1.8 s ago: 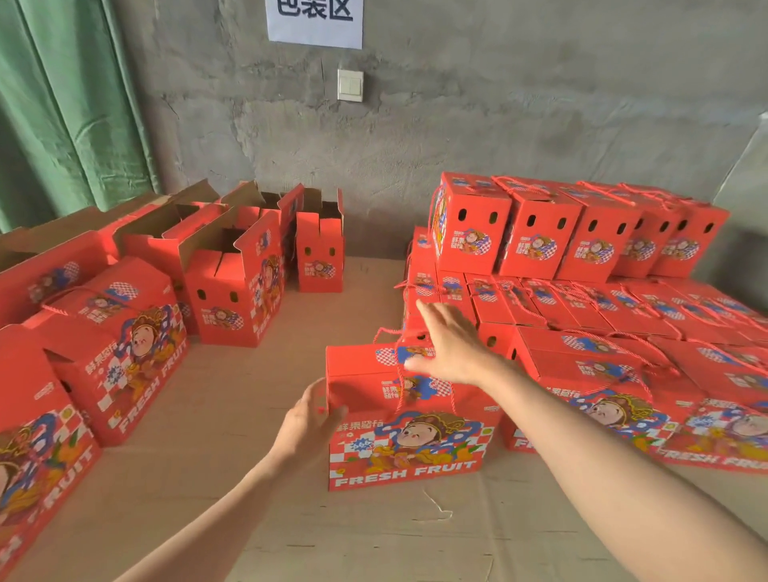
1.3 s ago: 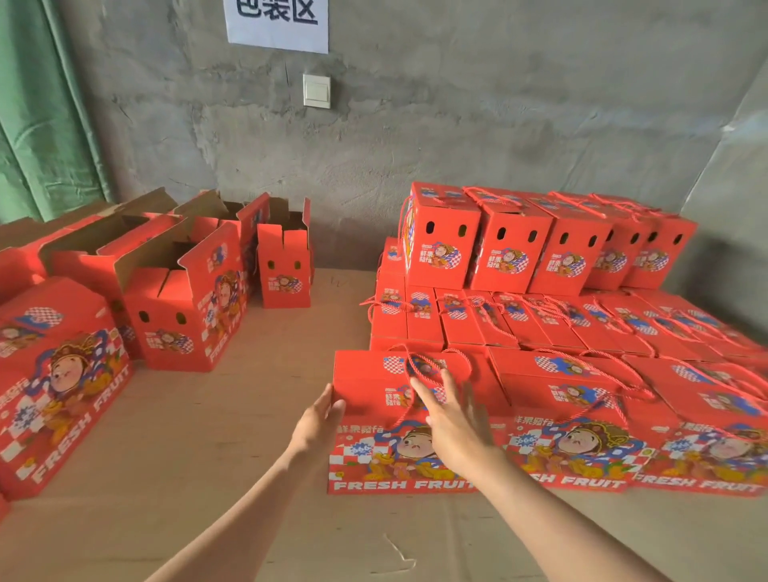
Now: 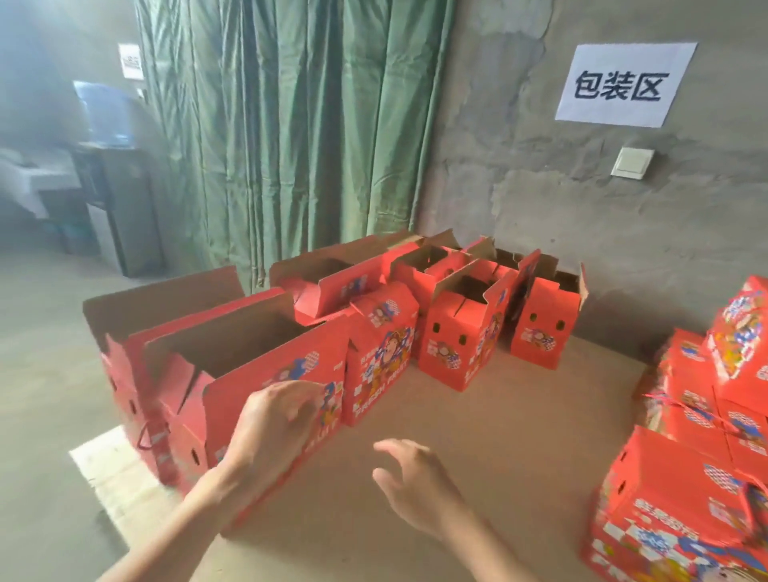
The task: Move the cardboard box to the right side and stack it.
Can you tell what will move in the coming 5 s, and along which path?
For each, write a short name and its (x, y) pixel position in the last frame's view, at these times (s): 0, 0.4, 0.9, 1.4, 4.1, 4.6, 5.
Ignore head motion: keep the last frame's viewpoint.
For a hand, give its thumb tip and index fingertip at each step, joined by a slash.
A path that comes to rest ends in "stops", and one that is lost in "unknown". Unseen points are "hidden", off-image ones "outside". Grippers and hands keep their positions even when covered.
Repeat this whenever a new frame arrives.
red fruit gift box with rope handles: (252, 402) (278, 427) (281, 445) (397, 517) outside outside outside
red fruit gift box with rope handles: (150, 354) (150, 354) (130, 368) (216, 423) outside stops
left hand: (313, 401)/(321, 407) (208, 335)/(195, 314) (211, 344)/(207, 344) (330, 413)/(329, 414) (526, 525)/(537, 539) (529, 547)/(512, 510) outside/(563, 581)
right hand: (375, 464)/(369, 438) (253, 328)/(285, 322) (306, 377)/(304, 386) (447, 444)/(435, 446) outside outside outside

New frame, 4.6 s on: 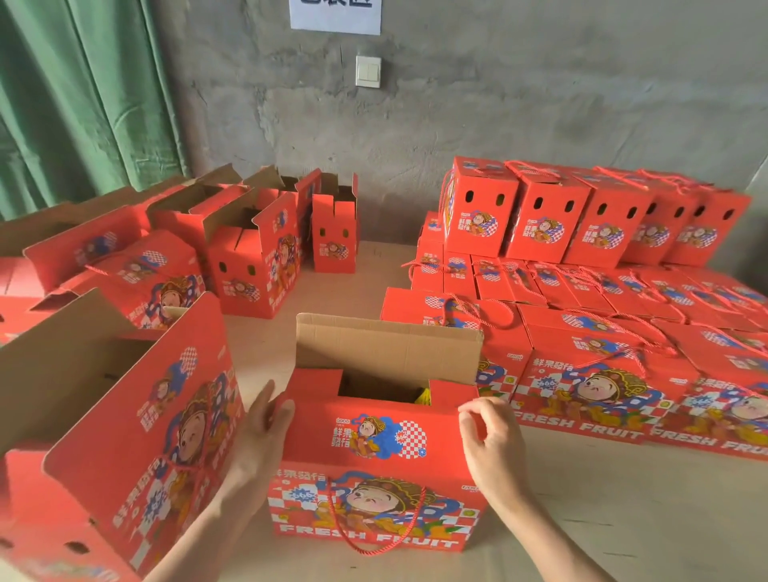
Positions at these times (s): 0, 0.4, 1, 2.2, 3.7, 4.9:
left hand: (291, 402)/(284, 384) (332, 396)/(318, 412) (315, 396)/(317, 408) (292, 401)/(308, 398) (358, 408)/(358, 359) (380, 431)/(374, 390)
right hand: (468, 415)/(463, 416) (464, 416)/(461, 421) (465, 418)/(465, 423) (456, 414)/(474, 382) (435, 413)/(423, 375) (433, 409)/(409, 393)

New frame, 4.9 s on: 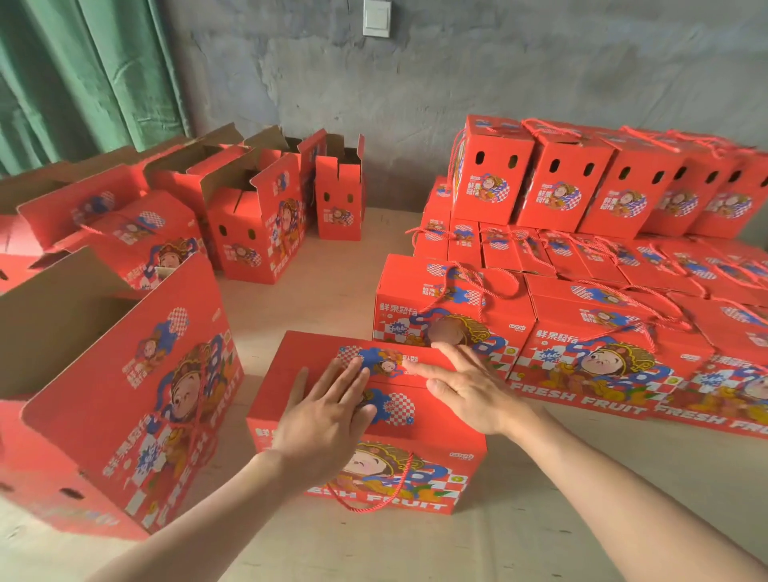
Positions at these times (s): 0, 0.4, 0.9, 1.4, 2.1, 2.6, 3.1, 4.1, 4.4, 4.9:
red fruit gift box with rope handles: (370, 426) (394, 446) (401, 456) (391, 483) (313, 425) (247, 402) (396, 237) (642, 198) (670, 196) (684, 204)
left hand: (369, 397)/(366, 356) (315, 366)/(282, 329) (305, 376)/(303, 351) (297, 343)/(301, 322) (322, 381)/(302, 375) (297, 316)/(268, 302) (536, 342)/(397, 168) (554, 213)/(518, 176) (574, 225)/(576, 213) (579, 237)/(571, 219)
right hand: (426, 377)/(402, 360) (435, 377)/(441, 381) (396, 350)/(388, 341) (349, 293)/(355, 297) (336, 321)/(342, 306) (304, 169)/(291, 151) outside (643, 223)/(634, 158) (693, 206)/(694, 143) (608, 246)/(634, 191)

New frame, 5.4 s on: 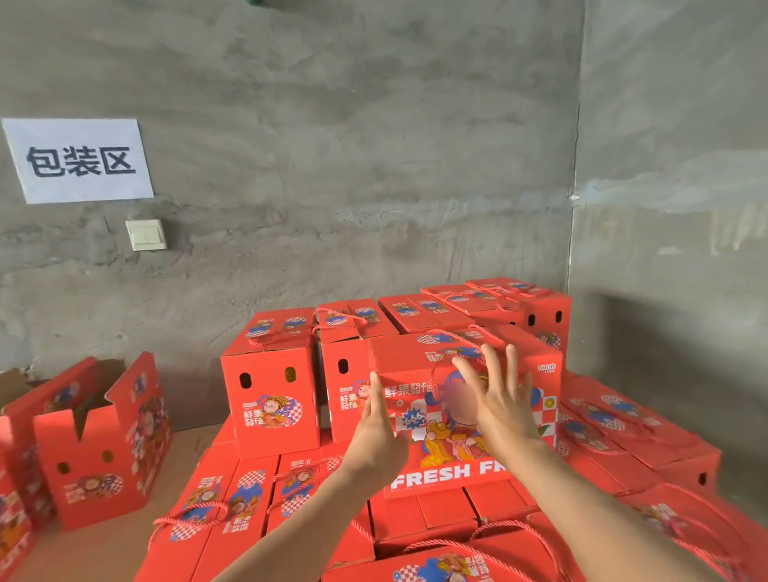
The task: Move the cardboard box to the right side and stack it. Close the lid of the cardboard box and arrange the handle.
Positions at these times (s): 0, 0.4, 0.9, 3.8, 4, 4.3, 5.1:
left hand: (398, 430)/(372, 366) (391, 428)/(398, 362) outside unknown
right hand: (504, 408)/(459, 346) (453, 409)/(449, 350) (194, 550)/(177, 539) unknown

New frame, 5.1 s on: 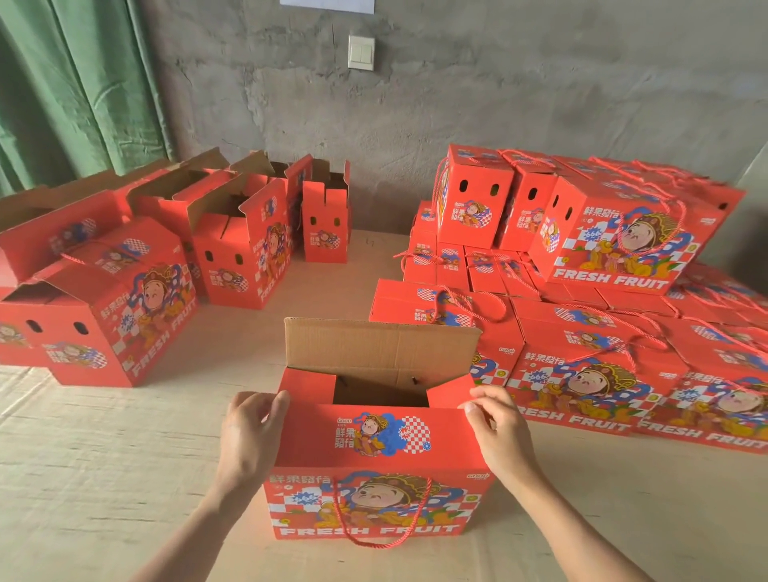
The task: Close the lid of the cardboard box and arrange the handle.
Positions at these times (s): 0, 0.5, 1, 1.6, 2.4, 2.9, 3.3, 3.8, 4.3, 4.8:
red fruit gift box with rope handles: (378, 444) (378, 440) (379, 444) (381, 451) (379, 450) (380, 450) (378, 447) (341, 451) (293, 441) (289, 445)
left hand: (284, 390)/(288, 409) (282, 397)/(280, 400) (283, 398)/(272, 361) (316, 416)/(305, 369) (325, 396)/(330, 357) (320, 392)/(330, 359) (375, 429)/(379, 386) (312, 411)/(326, 404) (202, 458)/(220, 494) (216, 392)/(201, 376)
right hand: (470, 405)/(463, 410) (479, 404)/(464, 411) (469, 413)/(478, 363) (482, 402)/(458, 378) (446, 402)/(431, 374) (447, 403)/(432, 372) (423, 424)/(401, 397) (416, 410)/(415, 388) (315, 398)/(329, 416) (286, 347)/(268, 346)

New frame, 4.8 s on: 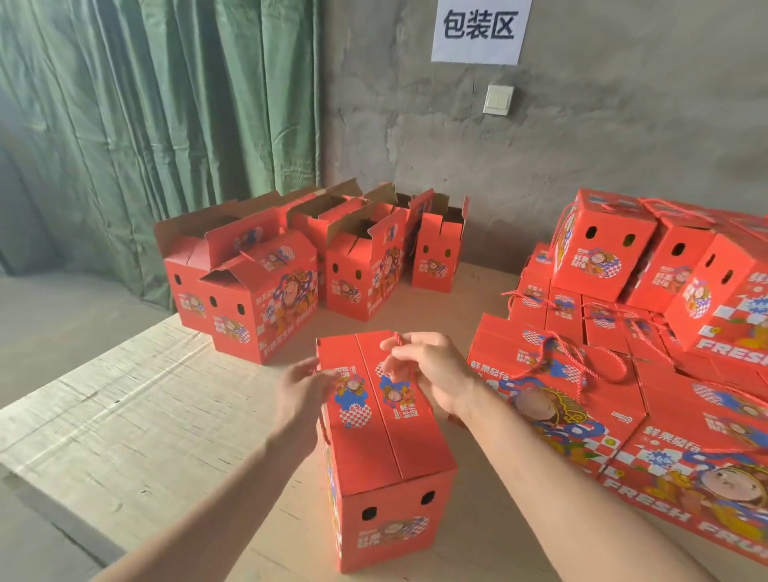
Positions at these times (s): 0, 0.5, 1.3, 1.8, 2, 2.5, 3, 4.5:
red fruit gift box with rope handles: (384, 444) (379, 449) (365, 438) (351, 432) (365, 390) (532, 276) (683, 283) (619, 271)
left hand: (333, 381)/(324, 364) (342, 377)/(343, 360) (351, 391)/(353, 368) (348, 380)/(354, 363) (373, 324)/(372, 299) (574, 285)/(549, 203) (704, 295)/(670, 244) (342, 314)/(342, 320)
right hand: (397, 355)/(383, 351) (374, 313)/(367, 312) (361, 300)/(360, 300) (361, 292)/(359, 295) (396, 211)/(394, 210) (597, 48)/(601, 44) (741, 166)/(742, 162) (407, 317)/(394, 304)

